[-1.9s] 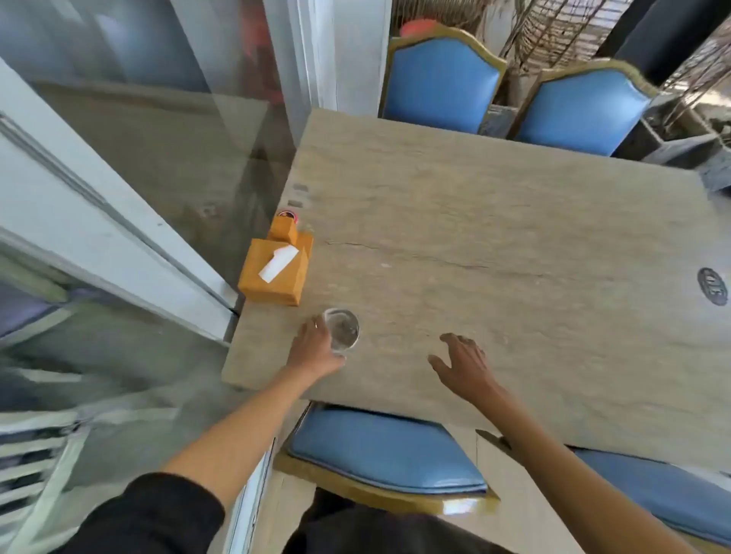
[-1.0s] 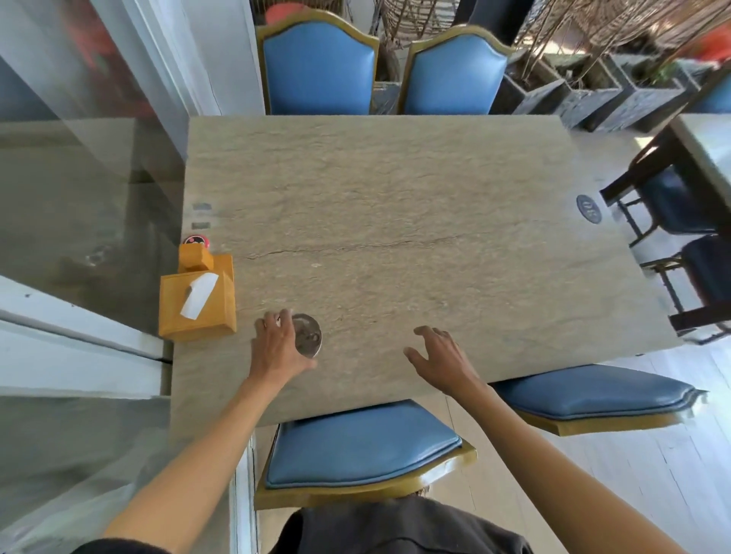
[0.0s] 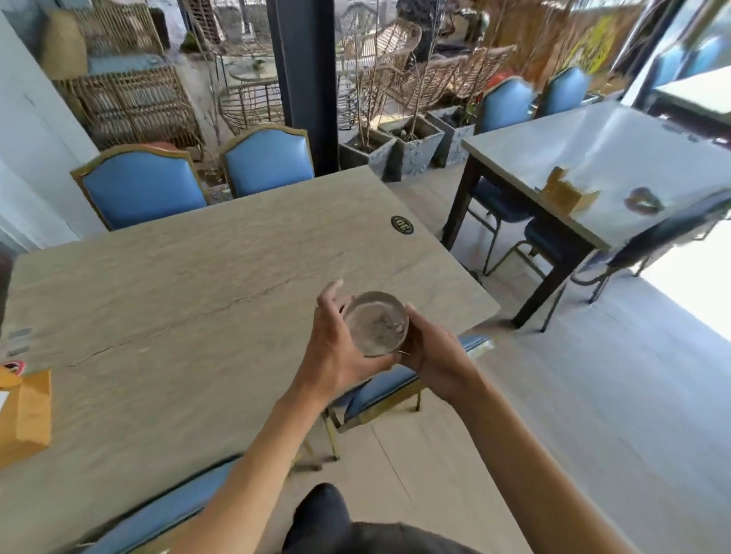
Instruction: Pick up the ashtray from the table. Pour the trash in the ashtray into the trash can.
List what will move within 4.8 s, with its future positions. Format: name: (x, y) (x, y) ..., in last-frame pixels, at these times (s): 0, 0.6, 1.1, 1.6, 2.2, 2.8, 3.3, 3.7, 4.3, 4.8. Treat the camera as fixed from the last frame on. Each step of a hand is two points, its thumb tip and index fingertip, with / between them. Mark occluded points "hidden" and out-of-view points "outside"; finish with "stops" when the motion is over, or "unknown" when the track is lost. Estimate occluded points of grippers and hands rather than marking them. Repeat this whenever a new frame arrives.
round metal ashtray: (376, 323) (513, 273) (568, 263) (598, 239) (538, 214) (493, 232) (462, 262) (455, 271) (453, 276) (452, 279)
left hand: (403, 360)/(342, 279) (532, 302)/(493, 238) (528, 284)/(507, 258) (565, 263)/(546, 253) (510, 243)/(493, 244) (468, 275)/(454, 282) (442, 293)/(430, 300) (434, 298)/(428, 300) stops
right hand: (407, 307)/(381, 323) (528, 257)/(492, 267) (581, 246)/(543, 262) (607, 223)/(574, 242) (540, 203)/(521, 218) (493, 226)/(484, 234) (460, 255)/(457, 263) (449, 265)/(450, 274) (446, 273)/(449, 281) (445, 276)/(450, 282)

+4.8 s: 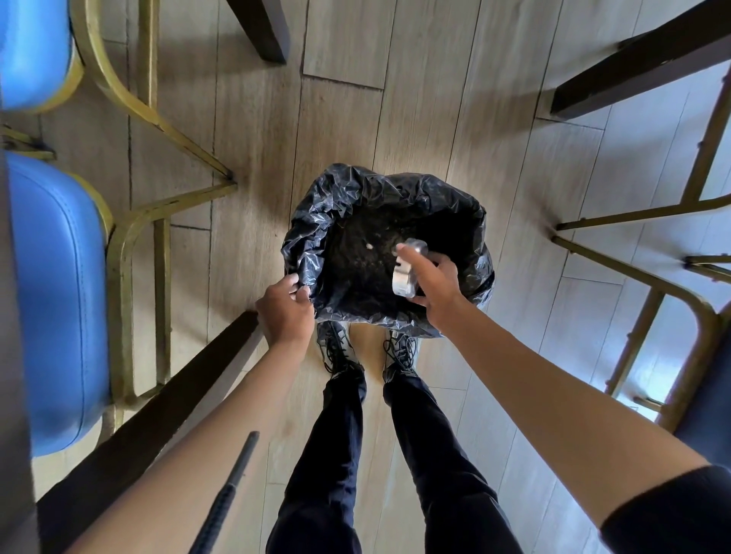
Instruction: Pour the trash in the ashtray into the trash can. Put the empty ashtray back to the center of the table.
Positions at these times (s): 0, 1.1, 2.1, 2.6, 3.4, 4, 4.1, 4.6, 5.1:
round metal ashtray: (409, 268) (412, 255) (407, 266) (403, 288) (413, 286) (510, 318) (548, 339) hidden hidden
left hand: (303, 289)/(293, 275) (304, 289)/(295, 276) (300, 290)/(292, 275) (301, 290)/(294, 276) (302, 294)/(294, 284) (356, 367)/(344, 329) (384, 410)/(373, 353) unknown
right hand: (395, 249)/(413, 257) (394, 245)/(428, 236) (385, 288)/(417, 238) (384, 308)/(407, 260) (389, 303)/(415, 261) (563, 297)/(495, 294) (644, 310)/(518, 295) unknown

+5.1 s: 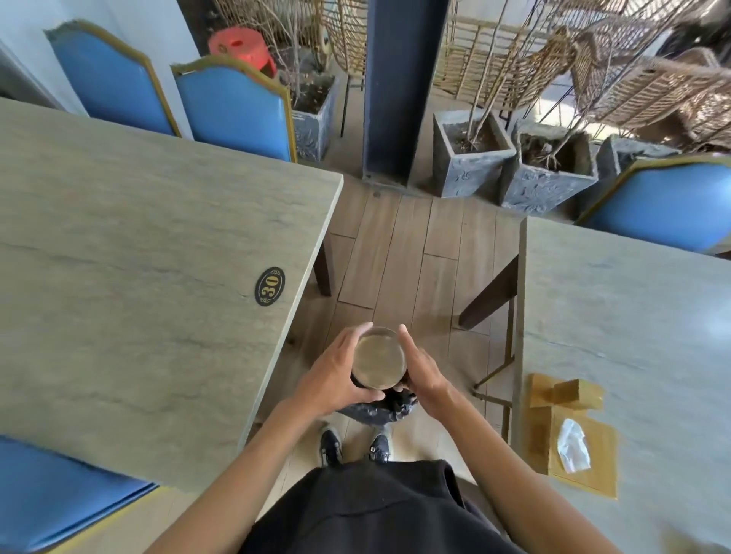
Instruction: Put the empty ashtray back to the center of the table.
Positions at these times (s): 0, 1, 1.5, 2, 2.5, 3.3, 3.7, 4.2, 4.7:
round metal ashtray: (378, 359) (73, 550) outside outside outside outside outside outside (26, 237)
left hand: (386, 397)/(371, 321) outside/(63, 504) outside outside outside outside outside outside (26, 259)/(28, 221)
right hand: (401, 323)/(378, 362) (167, 472)/(167, 477) (17, 482)/(25, 486) outside outside outside/(32, 326) (32, 305)/(64, 281) (41, 286)/(64, 269) (61, 266)/(86, 249)

